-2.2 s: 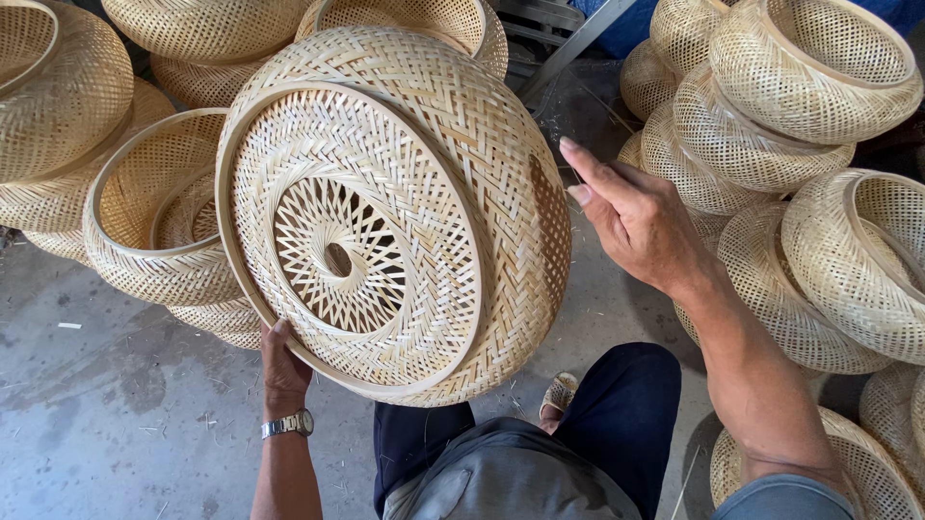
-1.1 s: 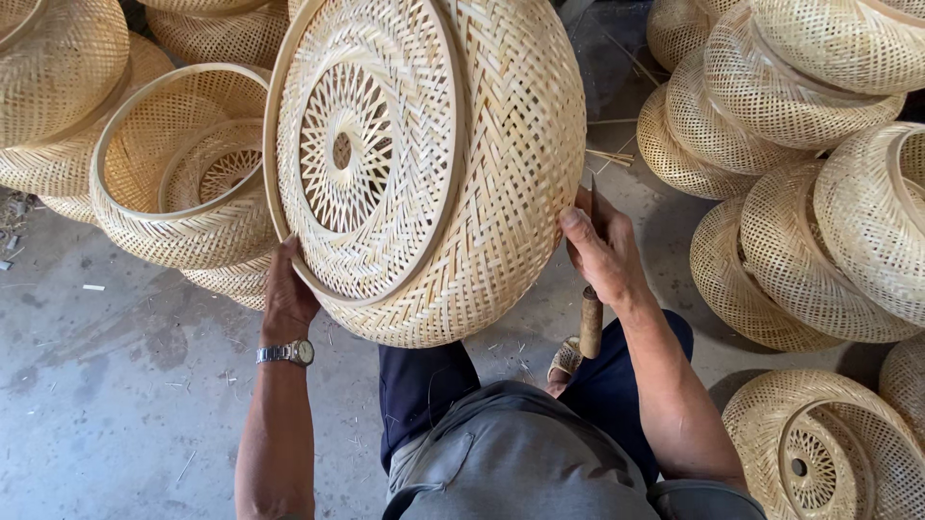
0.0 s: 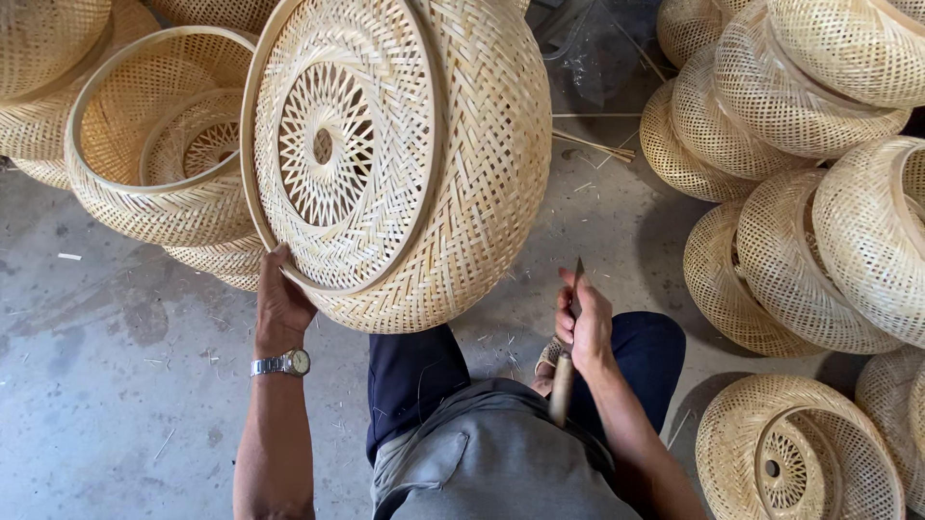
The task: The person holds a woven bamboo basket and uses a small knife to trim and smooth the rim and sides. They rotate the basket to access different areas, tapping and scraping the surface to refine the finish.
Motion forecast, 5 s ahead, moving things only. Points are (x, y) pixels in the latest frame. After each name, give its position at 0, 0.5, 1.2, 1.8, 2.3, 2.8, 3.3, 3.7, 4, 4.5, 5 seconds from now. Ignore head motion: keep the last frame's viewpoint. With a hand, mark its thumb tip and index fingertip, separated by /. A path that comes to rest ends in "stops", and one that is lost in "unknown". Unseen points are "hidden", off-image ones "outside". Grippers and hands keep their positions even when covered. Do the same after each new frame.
round woven bamboo basket: (396, 144) (391, 153) (395, 154) (406, 163) (400, 154) stops
small knife with wooden handle: (568, 344) (594, 280) (596, 275) (626, 276) (630, 299) (605, 291) (575, 304) (587, 301) (593, 289) (615, 285) (638, 263)
left hand: (283, 245)/(304, 231) (273, 254)/(294, 239) (276, 254)/(295, 243) (272, 247)/(287, 244) (272, 240)/(286, 238) stops
right hand: (585, 278)/(561, 273) (525, 263)/(537, 195) (520, 259)/(523, 194) (554, 257)/(529, 239) (565, 260)/(560, 217) (525, 267)/(527, 203) (506, 270)/(498, 233) (511, 277)/(516, 221) (519, 265)/(525, 202) (529, 270)/(521, 204) (537, 264)/(512, 205)

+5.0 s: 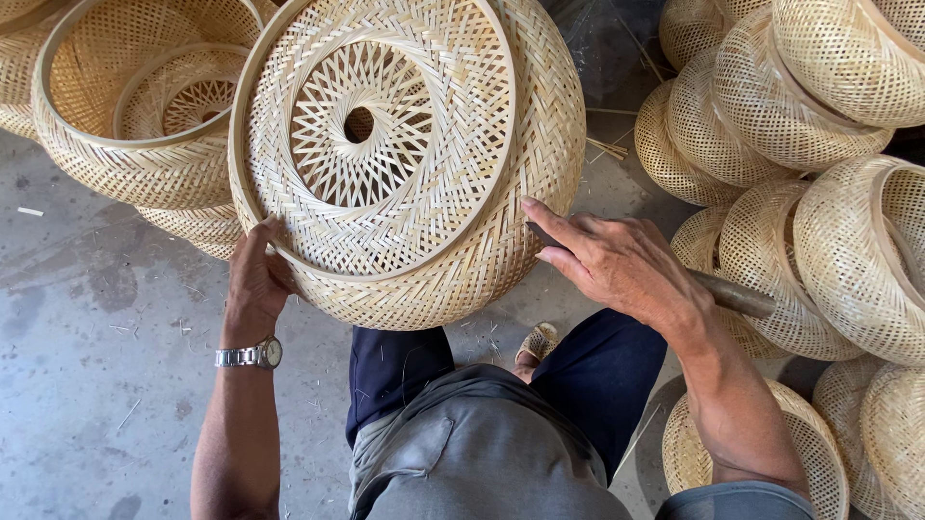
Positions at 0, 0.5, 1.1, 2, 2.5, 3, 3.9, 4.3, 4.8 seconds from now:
small knife with wooden handle: (650, 267) (664, 260) (653, 261) (659, 257) (668, 251) (630, 264) (620, 292) (629, 285) (647, 283)
right hand: (547, 262)/(529, 201) (553, 262)/(523, 202) (555, 266)/(521, 228) (550, 266)/(523, 207) (548, 264)/(513, 210) (552, 224)/(544, 186) (537, 271)/(539, 200) (530, 275)/(527, 197) (532, 270)/(522, 196)

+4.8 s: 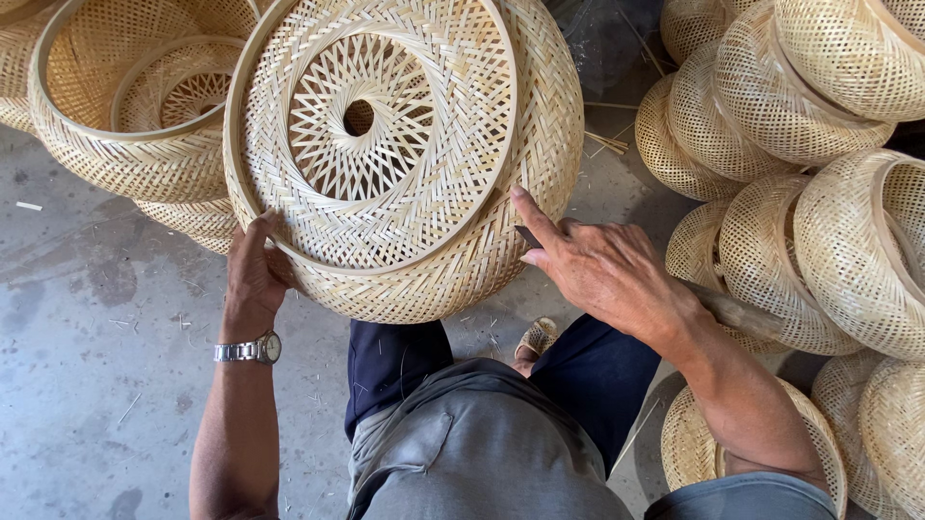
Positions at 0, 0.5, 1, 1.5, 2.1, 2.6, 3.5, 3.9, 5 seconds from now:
round woven bamboo basket: (403, 137) (404, 137) (398, 133) (396, 133) (394, 132) (397, 132) (389, 134) (381, 138) (361, 142)
small knife with wooden handle: (647, 279) (655, 278) (607, 278) (625, 278) (637, 274) (606, 281) (597, 285) (567, 283) (610, 291)
left hand: (268, 216)/(276, 204) (271, 215)/(277, 200) (265, 216)/(275, 206) (264, 216)/(273, 204) (267, 217)/(266, 199) (268, 219)/(268, 200) (265, 225)/(263, 210) (268, 238)/(258, 218) (263, 263)/(250, 241)
right hand: (531, 265)/(521, 191) (534, 265)/(518, 190) (539, 233)/(535, 185) (533, 253)/(534, 178) (533, 257)/(526, 185) (520, 259)/(510, 190) (535, 265)/(541, 202) (512, 257)/(518, 205) (533, 263)/(549, 196)

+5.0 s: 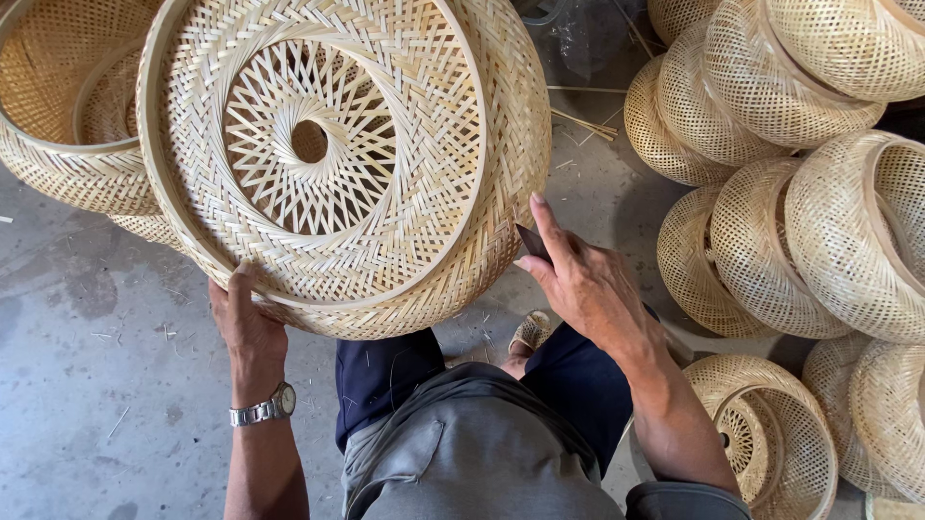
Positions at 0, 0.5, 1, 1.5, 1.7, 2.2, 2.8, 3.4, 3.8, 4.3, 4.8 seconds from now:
small knife with wooden handle: (601, 292) (606, 287) (617, 284) (600, 289) (570, 285) (609, 293) (585, 275) (602, 268) (576, 270) (602, 275) (625, 270)
right hand: (522, 264)/(537, 195) (522, 265)/(529, 188) (527, 262)/(531, 186) (517, 254)/(511, 194) (503, 251)/(497, 205) (526, 272)/(507, 231) (529, 248)/(535, 192) (522, 243)/(523, 178) (522, 226)/(518, 187) (517, 250)/(516, 183) (524, 248)/(519, 173)

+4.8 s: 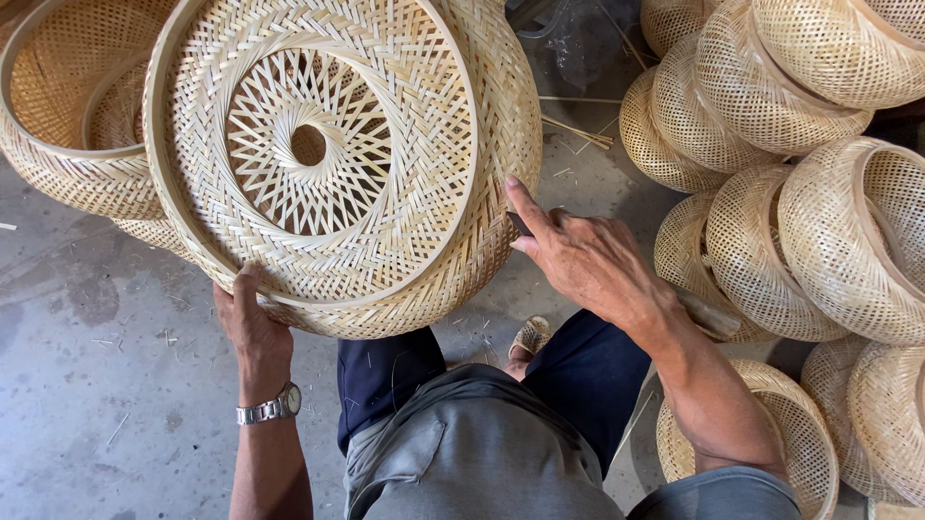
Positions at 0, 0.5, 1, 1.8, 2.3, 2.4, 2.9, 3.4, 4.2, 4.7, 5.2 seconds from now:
round woven bamboo basket: (343, 144) (348, 143) (348, 143) (346, 141) (350, 145) (352, 147) (335, 145) (346, 136) (355, 127) (348, 150) (346, 155)
small knife with wooden handle: (622, 272) (631, 269) (640, 267) (624, 280) (571, 287) (590, 293) (525, 352) (541, 294) (564, 296) (541, 220) (542, 218)
left hand: (250, 269)/(234, 250) (255, 268)/(234, 247) (256, 267)/(234, 245) (257, 268)/(234, 248) (256, 269)/(236, 254) (256, 269)/(236, 252) (245, 273)/(232, 261) (246, 253)/(236, 244) (253, 245)/(237, 236) (295, 291)/(230, 292) (275, 301)/(205, 303)
right hand: (522, 252)/(515, 179) (522, 255)/(513, 179) (523, 256)/(514, 178) (527, 247)/(512, 194) (513, 251)/(510, 211) (518, 257)/(511, 216) (460, 348)/(441, 319) (493, 264)/(506, 211) (545, 231)/(539, 213) (497, 165)/(521, 137) (517, 175)/(527, 146)

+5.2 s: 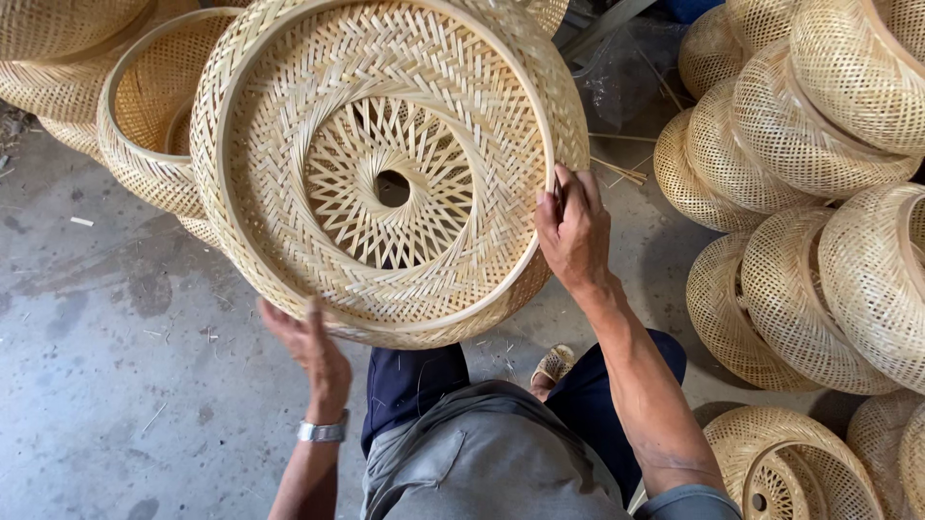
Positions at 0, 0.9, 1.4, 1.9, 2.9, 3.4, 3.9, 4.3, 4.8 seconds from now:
round woven bamboo basket: (390, 166) (412, 177) (378, 182) (393, 165) (397, 179) (405, 171) stops
small knife with wooden handle: (569, 234) (587, 300) (584, 355) (623, 272) (606, 238) (566, 350) (577, 323) (570, 313) (564, 311)
left hand: (313, 297)/(250, 295) (322, 109)/outside (239, 99)/(195, 33) (188, 118)/(198, 103) (231, 176)/(248, 170) (244, 163)/(256, 158) (252, 156)/(268, 159) stops
right hand: (547, 192)/(559, 166) (561, 252)/(576, 225) (564, 301)/(553, 279) (609, 216)/(591, 176) (588, 165)/(577, 183) (579, 283)/(556, 283) (514, 317)/(521, 258) (501, 306)/(500, 246) (500, 300)/(493, 247)

